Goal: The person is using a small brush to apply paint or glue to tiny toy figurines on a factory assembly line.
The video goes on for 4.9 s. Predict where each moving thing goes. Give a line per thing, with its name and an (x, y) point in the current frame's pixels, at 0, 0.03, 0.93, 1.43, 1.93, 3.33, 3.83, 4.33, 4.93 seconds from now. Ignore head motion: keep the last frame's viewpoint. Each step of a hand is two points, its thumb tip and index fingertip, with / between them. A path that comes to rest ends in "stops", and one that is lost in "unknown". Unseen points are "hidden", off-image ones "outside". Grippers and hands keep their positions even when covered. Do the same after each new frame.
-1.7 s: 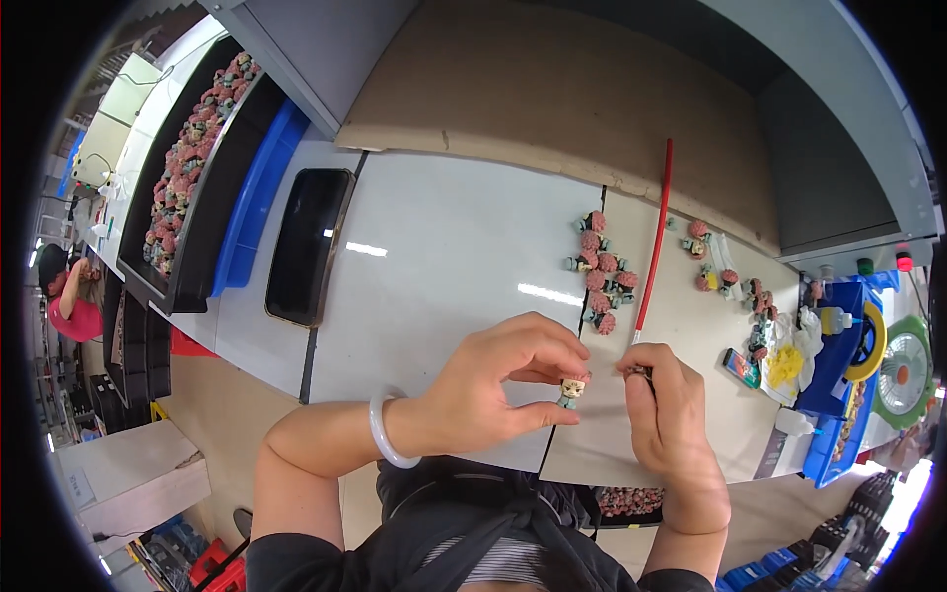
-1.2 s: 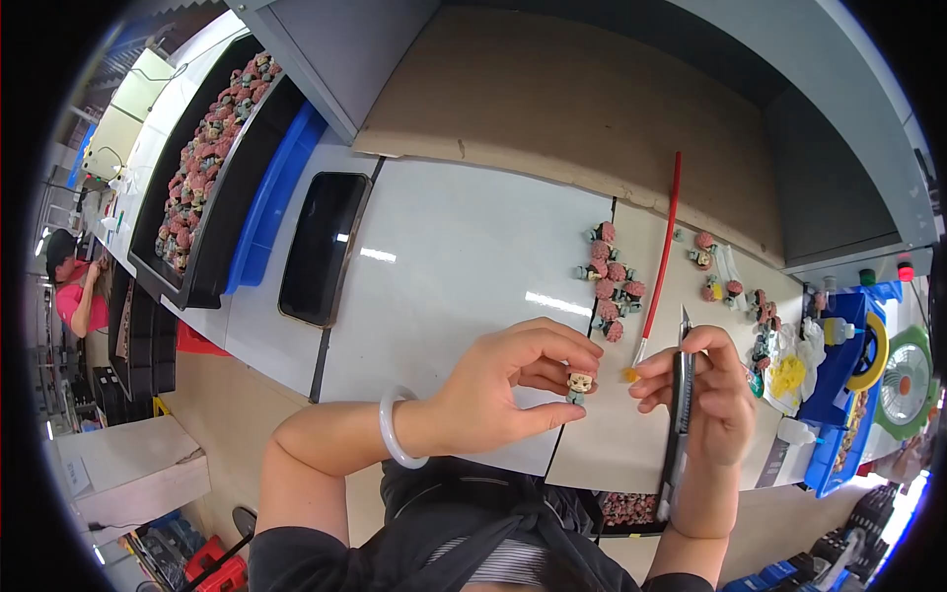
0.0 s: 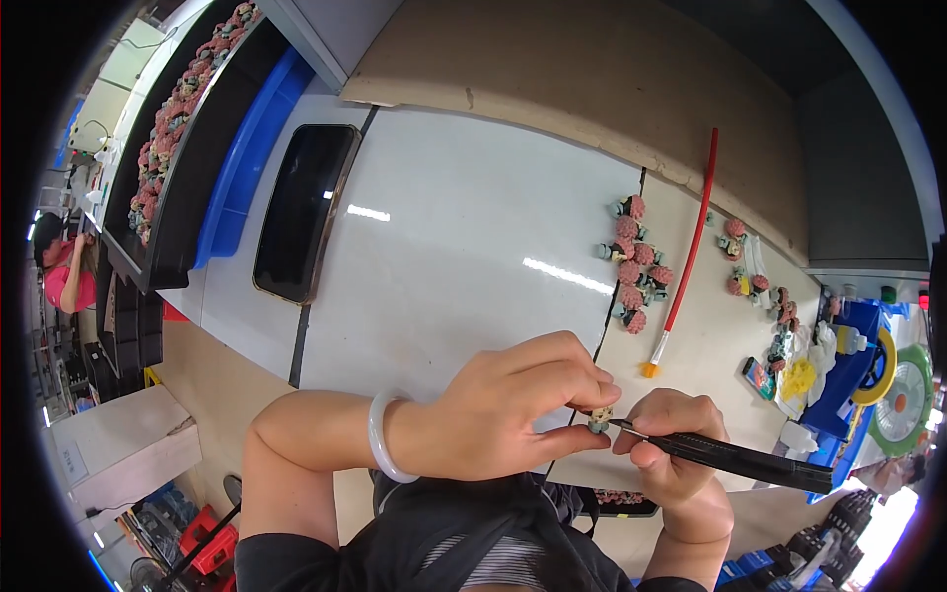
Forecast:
small pink-haired figurine: (599, 417) (599, 417) (601, 409) (600, 408) (599, 409) (603, 403) (596, 387) (583, 354) (582, 352)
black utility knife: (728, 456) (726, 454) (718, 472) (725, 465) (717, 455) (702, 382) (715, 320) (703, 314) (703, 314)
red-handled paintbrush: (692, 253) (692, 253) (692, 253) (692, 253) (692, 253) (692, 253) (692, 253) (712, 256) (733, 431)
left hand: (596, 447)/(606, 397) (595, 446)/(605, 396) (595, 441)/(604, 389) (596, 440)/(609, 387) (596, 439)/(613, 383) (597, 438)/(607, 381) (591, 418)/(610, 369) (580, 379)/(586, 345) (581, 376)/(579, 344)
right hand: (613, 464)/(644, 421) (616, 461)/(643, 419) (617, 468)/(643, 424) (620, 458)/(649, 420) (615, 447)/(639, 419) (664, 410)/(643, 394) (688, 363)/(712, 369) (685, 335)/(692, 334) (628, 368)/(635, 378)

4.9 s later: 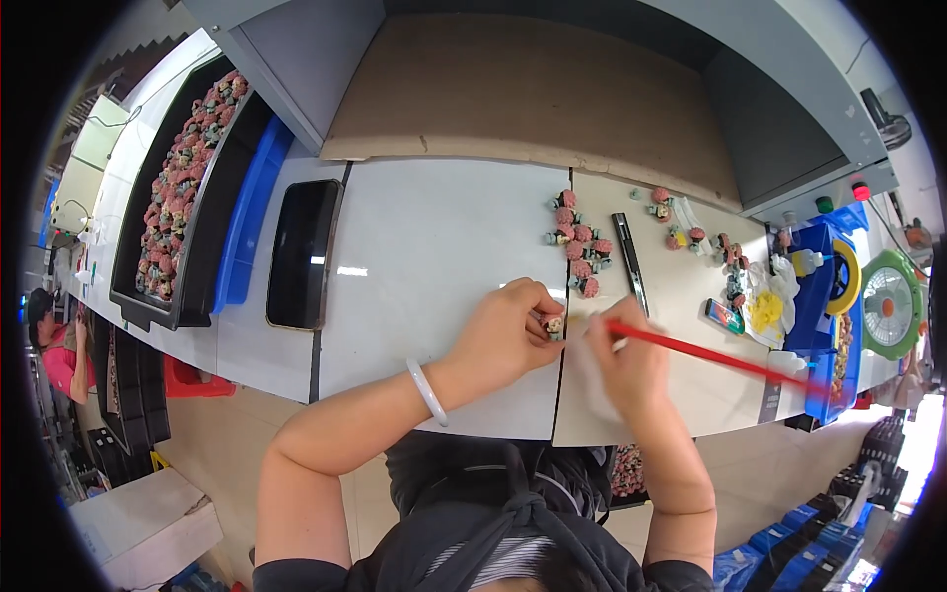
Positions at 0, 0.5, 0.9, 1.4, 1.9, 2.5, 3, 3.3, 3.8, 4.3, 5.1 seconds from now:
black utility knife: (630, 266) (630, 266) (634, 270) (655, 267) (616, 298) (614, 289) (619, 282) (627, 294) (627, 307) (640, 295) (631, 294)
red-handled paintbrush: (698, 352) (693, 255) (655, 262) (651, 251) stops
left hand: (557, 347)/(549, 320) (567, 346)/(570, 313) (565, 345)/(572, 302) (561, 348)/(561, 293) stops
right hand: (594, 329)/(603, 336) (686, 323)/(699, 322) (645, 296)/(656, 294) (678, 313)/(674, 299) (636, 372)/(647, 347) (641, 363)/(646, 344) (644, 349)/(645, 337) (590, 372)/(600, 336) (570, 378)/(583, 340) (579, 366)/(587, 335) (578, 350)/(585, 334)

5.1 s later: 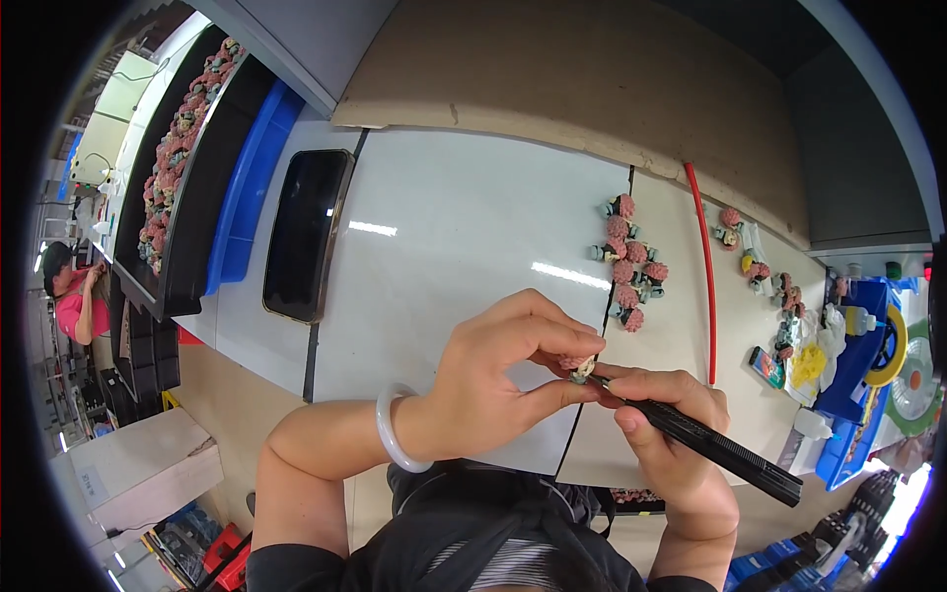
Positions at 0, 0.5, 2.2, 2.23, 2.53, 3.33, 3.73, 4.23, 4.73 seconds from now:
small pink-haired figurine: (582, 367) (575, 364) (576, 366) (575, 366) (579, 356) (599, 364) (600, 379) (603, 390) (600, 386)
black utility knife: (700, 437) (707, 432) (698, 437) (696, 439) (761, 421) (677, 374) (653, 393) (648, 401) (645, 399)
left hand: (586, 395)/(595, 346) (583, 399)/(590, 338) (578, 390)/(595, 343) (578, 388)/(593, 342) (582, 392)/(588, 332) (585, 403)/(606, 331) (581, 422)/(607, 350) (582, 434)/(612, 367) (584, 432)/(612, 360)
right hand: (607, 418)/(620, 389) (614, 417)/(629, 387) (596, 410)/(613, 382) (596, 409)/(613, 381) (709, 411)/(689, 367) (669, 380)/(673, 331) (595, 402)/(631, 386) (589, 413)/(621, 400) (586, 420)/(630, 396)

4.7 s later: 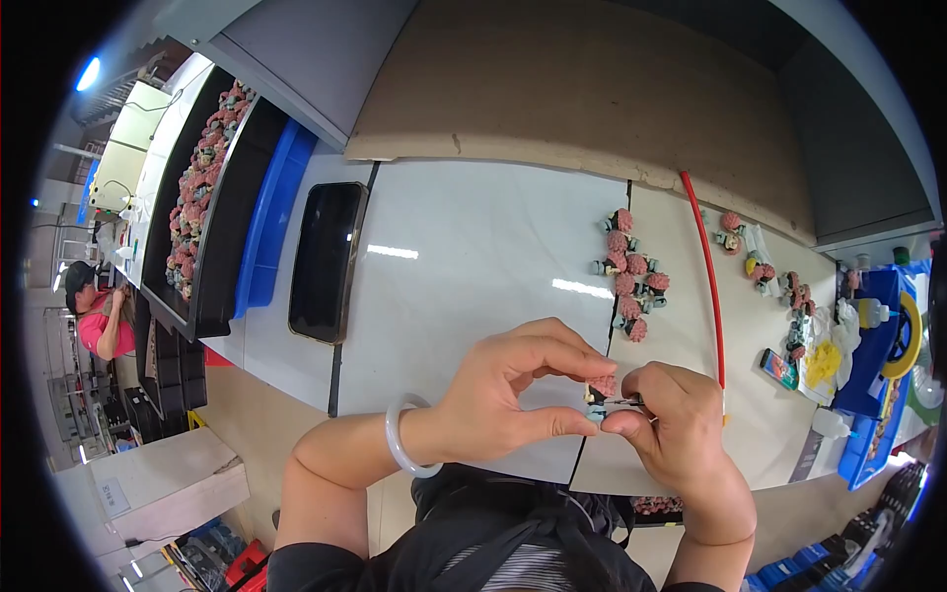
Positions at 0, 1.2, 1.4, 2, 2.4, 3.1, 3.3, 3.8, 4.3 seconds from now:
small pink-haired figurine: (599, 394) (597, 385) (580, 373) (588, 398) (604, 391) (601, 406) stops
black utility knife: (647, 406) (738, 347) (720, 383) (757, 415) (714, 415) (641, 412) (640, 412) (652, 413) (648, 416)
red-handled paintbrush: (715, 297) (715, 297) (731, 351) (741, 389) (693, 288) stops
left hand: (586, 437)/(609, 368) (588, 420)/(600, 363) (588, 403)/(595, 355) (589, 419)/(597, 382) (588, 423)/(615, 375) (584, 438)/(612, 380) stops
right hand: (589, 426)/(633, 403) (711, 346)/(734, 338) (710, 375)/(724, 365) (737, 360)/(746, 363) (708, 341)/(720, 339) (590, 424)/(636, 407) (592, 425)/(643, 414) (598, 426)/(658, 421) (598, 431)/(653, 416)

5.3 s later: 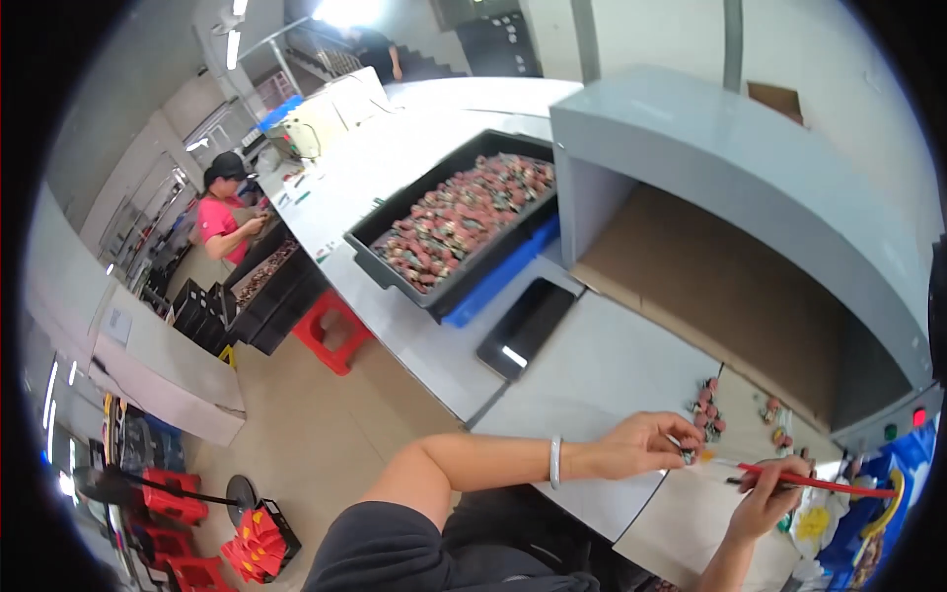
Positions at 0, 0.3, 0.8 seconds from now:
black utility knife: (752, 481) (782, 486) (745, 451)
red-handled paintbrush: (798, 480) (827, 480) (750, 431)
left hand: (675, 466)/(695, 438) (524, 259)/(526, 230) (683, 404)/(702, 392)
right hand: (759, 460)/(762, 466) (799, 460)/(797, 462) (735, 451)/(748, 446)

